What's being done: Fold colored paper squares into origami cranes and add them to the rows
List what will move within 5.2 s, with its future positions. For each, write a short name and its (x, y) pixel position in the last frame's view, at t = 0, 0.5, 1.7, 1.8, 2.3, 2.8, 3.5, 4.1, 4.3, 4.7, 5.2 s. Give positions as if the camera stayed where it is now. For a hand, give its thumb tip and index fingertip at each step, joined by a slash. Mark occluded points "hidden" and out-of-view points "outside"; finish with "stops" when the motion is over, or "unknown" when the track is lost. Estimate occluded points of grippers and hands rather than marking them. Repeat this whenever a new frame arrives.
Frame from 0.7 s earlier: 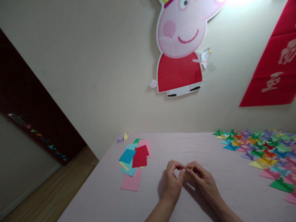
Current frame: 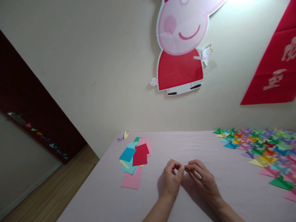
yellow origami crane: (186, 168) (187, 168) (189, 167) (189, 167) (188, 168) (188, 168) (189, 167) (190, 171) (193, 172) (189, 173) (185, 168)
left hand: (183, 166)/(183, 170) (184, 166)/(184, 172) (186, 169)/(187, 171) (185, 168)/(186, 170) (186, 166)/(185, 171) (187, 165)/(185, 170) (184, 168)/(185, 169) (186, 169)/(187, 171) (188, 170)/(188, 171) (185, 168)/(185, 172) (184, 164)/(182, 169)
right hand: (187, 169)/(185, 171) (187, 168)/(185, 170) (188, 167)/(187, 169) (188, 167)/(186, 168) (188, 167)/(186, 169) (187, 168)/(185, 169) (188, 166)/(187, 169) (189, 165)/(190, 170) (189, 164)/(190, 170) (187, 166)/(188, 170) (189, 164)/(188, 156)

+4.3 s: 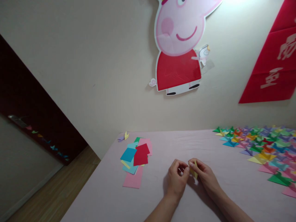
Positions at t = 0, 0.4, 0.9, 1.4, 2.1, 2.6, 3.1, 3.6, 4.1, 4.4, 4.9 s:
yellow origami crane: (193, 171) (189, 172) (185, 167) (183, 165) (186, 165) (185, 163) (186, 162) (185, 163) (185, 168) stops
left hand: (188, 168)/(188, 170) (185, 167)/(186, 170) (184, 163)/(182, 168) (182, 161)/(180, 168) (189, 168)/(184, 169) (187, 166)/(185, 169) (187, 165)/(183, 166) (187, 166)/(177, 161) (190, 170)/(186, 172) (191, 173)/(185, 177) (191, 172)/(188, 177)
right hand: (189, 163)/(190, 169) (187, 165)/(188, 169) (189, 163)/(188, 155) (188, 167)/(185, 168) (188, 165)/(190, 166) (187, 164)/(187, 165) (188, 165)/(189, 167) (186, 165)/(189, 160) (187, 165)/(189, 169) (188, 166)/(191, 172) (187, 166)/(189, 172)

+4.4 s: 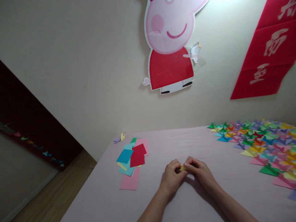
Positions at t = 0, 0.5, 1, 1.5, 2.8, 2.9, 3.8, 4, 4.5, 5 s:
yellow origami crane: (182, 167) (182, 167) (182, 163) (183, 163) (182, 162) (183, 162) (226, 143) (226, 144) (227, 144) (230, 144)
left hand: (187, 170)/(181, 175) (187, 170)/(184, 175) (184, 164)/(180, 170) (185, 166)/(182, 171) (182, 166)/(183, 170) (182, 166)/(184, 171) (182, 166)/(186, 168) stops
right hand: (184, 164)/(187, 169) (183, 164)/(185, 169) (187, 157)/(188, 162) (187, 161)/(187, 162) (185, 166)/(185, 170) (186, 165)/(187, 171) (230, 140)/(232, 142) (230, 140)/(232, 142) (231, 140)/(233, 143) (238, 132)/(244, 136)

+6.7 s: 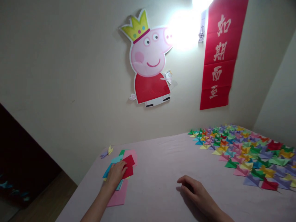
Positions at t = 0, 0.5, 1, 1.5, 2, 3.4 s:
red paper square: (128, 164) (127, 164) (133, 158) (171, 195) (174, 198) (174, 191)
left hand: (125, 167)/(128, 166) (127, 165)/(127, 164) (131, 156)/(131, 158) (166, 203)/(160, 186) outside/(173, 200) (165, 210)/(170, 190)
right hand: (180, 185)/(178, 185) (180, 187)/(178, 187) (181, 186)/(176, 181) (179, 200)/(180, 206) (185, 206)/(176, 204) (180, 193)/(182, 200)

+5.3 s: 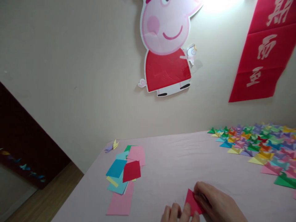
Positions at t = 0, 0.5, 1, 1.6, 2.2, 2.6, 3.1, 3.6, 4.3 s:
red paper square: (192, 202) (196, 203) (196, 205) (190, 206) (195, 205) (194, 205) (193, 194) (191, 193) (192, 193)
right hand: (196, 194)/(199, 202) (199, 206)/(196, 203) (214, 203)/(207, 195) (202, 206)/(191, 202) (207, 197)/(196, 199) (209, 212)/(205, 218) (201, 195)/(205, 206) (195, 187)/(196, 191) (196, 186)/(197, 191)

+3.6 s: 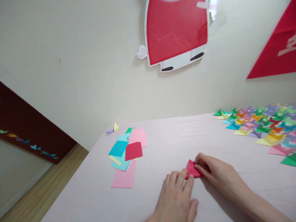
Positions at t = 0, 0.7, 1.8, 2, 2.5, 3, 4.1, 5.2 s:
left hand: (199, 203)/(193, 176) (200, 202)/(194, 176) (202, 198)/(196, 176) (204, 196)/(195, 177) (190, 199)/(180, 179) (187, 194)/(186, 165) (194, 193)/(196, 181) (193, 190)/(195, 181)
right hand: (197, 164)/(198, 168) (197, 164)/(198, 168) (196, 171)/(195, 170) (197, 173)/(194, 169) (214, 173)/(201, 161) (206, 177)/(197, 171) (194, 165)/(199, 170) (192, 163)/(196, 169)

